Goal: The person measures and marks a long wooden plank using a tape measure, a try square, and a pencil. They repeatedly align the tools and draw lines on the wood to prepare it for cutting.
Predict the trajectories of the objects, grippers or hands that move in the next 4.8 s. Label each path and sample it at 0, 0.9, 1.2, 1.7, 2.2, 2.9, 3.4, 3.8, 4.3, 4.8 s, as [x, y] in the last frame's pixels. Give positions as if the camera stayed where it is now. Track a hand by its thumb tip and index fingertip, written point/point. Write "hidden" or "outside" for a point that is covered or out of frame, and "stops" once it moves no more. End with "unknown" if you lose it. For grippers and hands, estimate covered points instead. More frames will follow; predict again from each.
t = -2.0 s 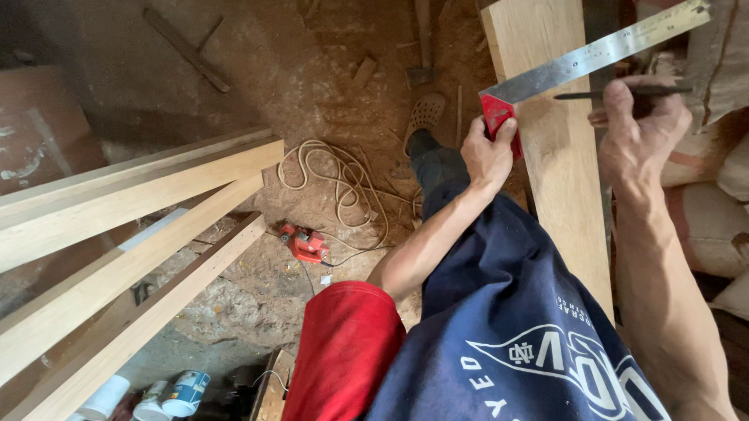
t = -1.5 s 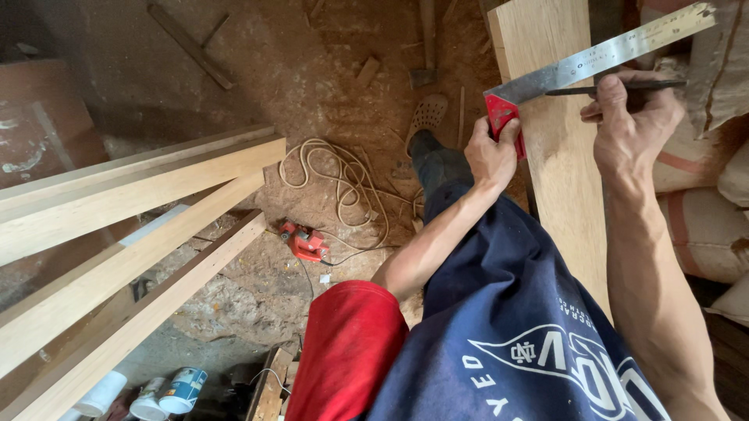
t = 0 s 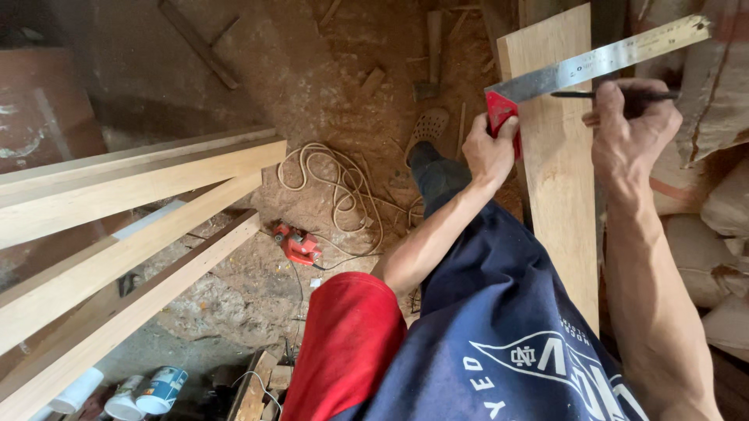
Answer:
steel try square with red handle: [570, 72] [557, 71] [565, 69] [628, 91] [726, 369] outside [596, 414] [590, 411] stops
black pencil: [617, 95] [577, 68] [663, 19] [664, 208] [664, 339] hidden hidden [559, 399] [559, 381] [560, 352]
orange and black tape measure: hidden hidden hidden hidden outside outside outside outside outside [580, 379]
left hand: [513, 117]/[497, 114] [512, 117]/[497, 113] [511, 116]/[495, 114] [535, 140]/[519, 134] [573, 340]/[576, 324] [553, 365]/[590, 385] [542, 353]/[581, 376] [534, 350]/[580, 373] [576, 411]/[586, 386] [567, 338]/[542, 330]
right hand: [608, 84]/[605, 91] [572, 61]/[570, 67] [608, 37]/[604, 36] [608, 122]/[593, 126] [652, 334]/[641, 340] [572, 407]/[571, 405] [561, 400]/[564, 404] [539, 398]/[546, 408] outside [548, 348]/[556, 343]

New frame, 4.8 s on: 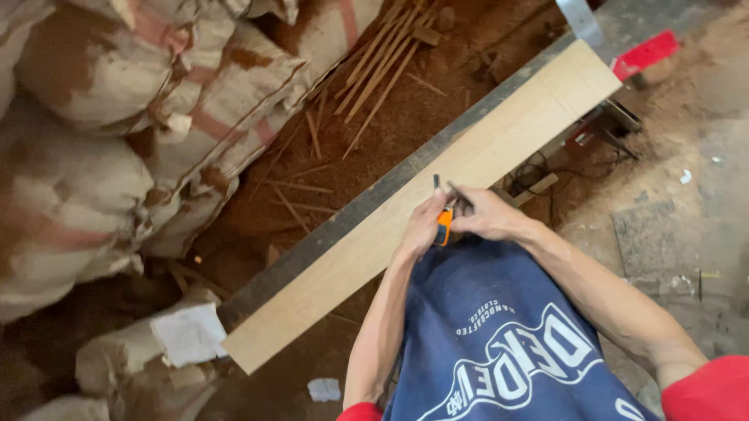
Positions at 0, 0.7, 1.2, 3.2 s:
black pencil: [460, 195] [598, 98] [598, 92] hidden
orange and black tape measure: [444, 225] [426, 211] [435, 206] [263, 379]
left hand: [442, 193]/[456, 200] [442, 203]/[433, 207] [440, 199]/[429, 206] [282, 332]/[270, 340]
right hand: [452, 223]/[450, 205] [554, 111]/[555, 107] [568, 104]/[571, 100] [445, 192]/[452, 185]

